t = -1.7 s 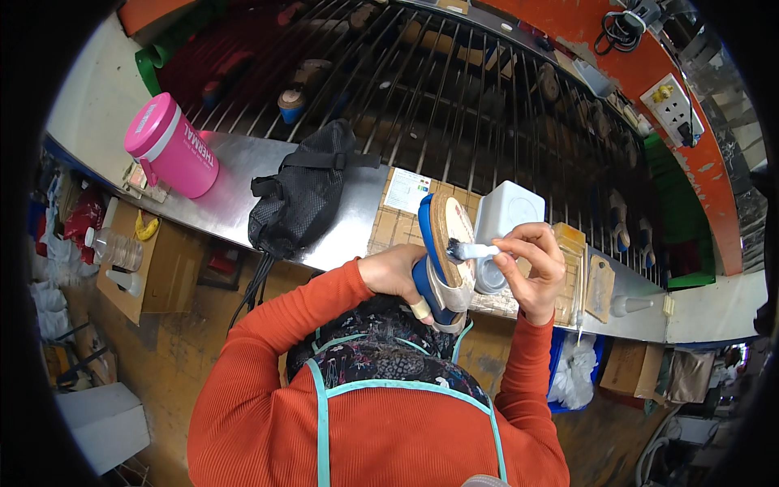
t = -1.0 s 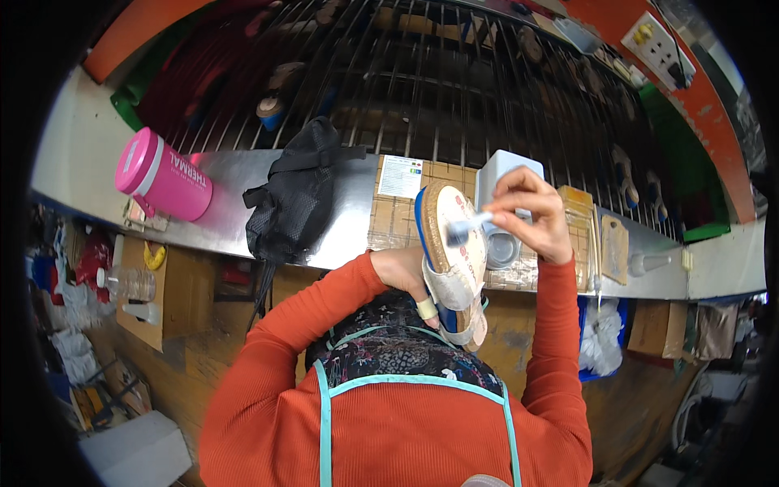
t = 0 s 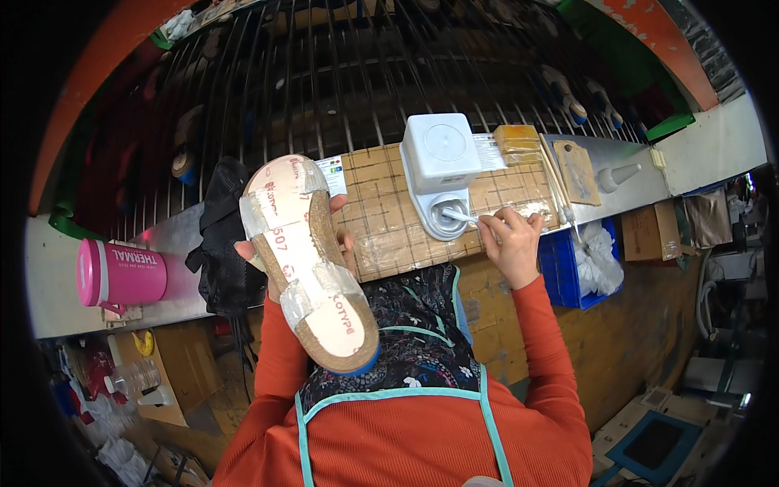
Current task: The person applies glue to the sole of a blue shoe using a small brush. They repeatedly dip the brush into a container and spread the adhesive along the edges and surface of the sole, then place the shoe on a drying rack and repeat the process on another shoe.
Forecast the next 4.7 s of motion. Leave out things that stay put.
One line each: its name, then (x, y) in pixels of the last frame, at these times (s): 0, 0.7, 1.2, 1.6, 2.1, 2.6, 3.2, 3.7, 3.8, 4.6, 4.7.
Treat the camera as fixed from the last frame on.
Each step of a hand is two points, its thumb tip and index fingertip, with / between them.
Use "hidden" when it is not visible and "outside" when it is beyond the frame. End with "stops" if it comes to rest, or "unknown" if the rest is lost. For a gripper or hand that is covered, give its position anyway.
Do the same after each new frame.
small white glue brush: (464, 218) (430, 212) (382, 196) (379, 194) (398, 191) (380, 208) (380, 233) (386, 253) (387, 257) stops
white-strapped sandal on blue last: (307, 262) (369, 234) (363, 244) (360, 243) (366, 236) (354, 236) (343, 227) (339, 219) (339, 219) (330, 218) (330, 219)
left hand: (222, 252)/(306, 181) (318, 203)/(367, 185) (339, 234)/(363, 224) (331, 233)/(359, 223) (317, 196)/(367, 188) (307, 200)/(354, 196) (297, 193)/(344, 195) (292, 183)/(337, 182) (291, 182)/(337, 182) (288, 187)/(320, 186) (289, 187)/(322, 188)
right hand: (482, 224)/(484, 222) (452, 224)/(456, 209) (407, 212)/(406, 194) (404, 203)/(402, 187) (416, 203)/(417, 186) (404, 223)/(404, 206) (400, 240)/(399, 226) (405, 258)/(404, 244) (407, 261)/(405, 247) (409, 271)/(409, 257) (408, 269)/(407, 255)

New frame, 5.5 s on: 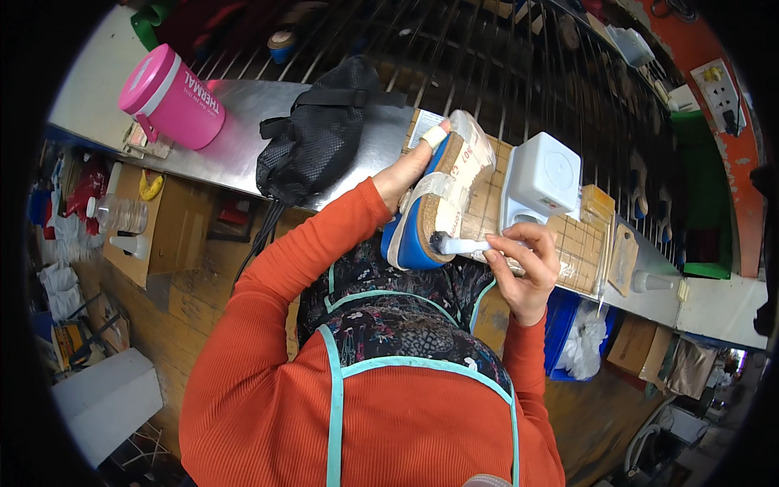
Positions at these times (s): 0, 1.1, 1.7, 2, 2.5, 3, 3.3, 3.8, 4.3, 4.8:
small white glue brush: (467, 246) (464, 231) (526, 154) (501, 189) (477, 194) (466, 216) (468, 213) (476, 206) (523, 242) (574, 211)
white-strapped sandal on blue last: (439, 192) (433, 250) (446, 194) (434, 181) (442, 180) (438, 160) (442, 158) (444, 159) (445, 160) (486, 151)
left hand: (445, 120)/(473, 148) (445, 191)/(488, 239) (431, 145)/(471, 149) (422, 134)/(462, 142) (434, 133)/(461, 157) (439, 110)/(449, 137) (443, 108)/(449, 137) (451, 110)/(452, 137) (420, 99)/(443, 103) (465, 122)/(475, 102)
right hand: (482, 253)/(489, 238) (490, 230)/(489, 213) (535, 185)/(546, 173) (511, 207)/(524, 198) (490, 206)/(501, 195) (479, 226)/(485, 214) (477, 227)/(485, 216) (482, 221)/(491, 210) (501, 249)/(499, 247) (522, 221)/(540, 211)

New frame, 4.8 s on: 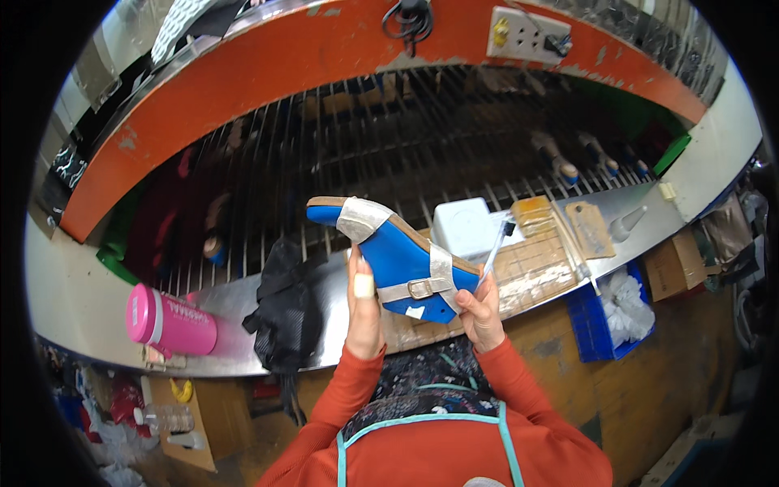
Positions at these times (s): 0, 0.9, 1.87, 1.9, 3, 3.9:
small white glue brush: (495, 250) (523, 174) (511, 150) (520, 145) (608, 176) (509, 296)
white-strapped sandal on blue last: (399, 258) (475, 162) stops
white-strapped sandal on blue last: (556, 159) (556, 159) (556, 159) (556, 159) (566, 175) (341, 348)
left hand: (357, 263)/(365, 233) (383, 310)/(384, 316) (350, 303)/(373, 308) (350, 303)/(369, 309) (372, 294)/(387, 284) (345, 394)/(323, 303)
right hand: (456, 292)/(472, 268) (498, 161)/(516, 167) (507, 186)/(521, 171) (512, 180)/(526, 165) (579, 178)/(594, 188) (516, 301)/(517, 302)

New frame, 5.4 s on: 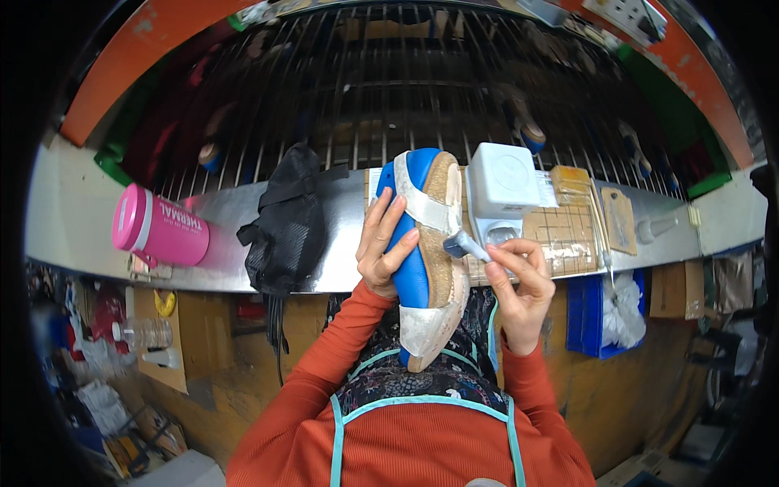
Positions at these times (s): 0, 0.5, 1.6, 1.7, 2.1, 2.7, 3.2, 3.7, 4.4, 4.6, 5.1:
small white glue brush: (478, 252) (470, 192) (463, 228) (464, 227) (466, 223) (472, 212) (457, 241) (455, 226) (448, 243) (452, 253) (455, 270)
white-strapped sandal on blue last: (426, 253) (420, 258) (416, 258) (417, 258) (417, 260) (414, 253) (404, 248) (404, 247) (395, 241) (396, 240) (394, 229)
left hand: (429, 242)/(417, 230) (420, 249)/(416, 243) (416, 246)/(413, 239) (417, 246)/(414, 238) (417, 249)/(416, 241) (417, 242)/(408, 231) (415, 244)/(404, 231) (403, 233)/(406, 229) (394, 227)/(393, 223) (395, 224)/(392, 218) (397, 215)/(386, 205)
right hand: (486, 263)/(491, 244) (479, 214)/(484, 196) (486, 234)/(481, 217) (487, 233)/(483, 215) (488, 233)/(483, 215) (486, 226)/(483, 207) (475, 255)/(473, 238) (471, 242)/(471, 224) (471, 256)/(467, 239) (470, 265)/(469, 248) (468, 282)/(470, 265)

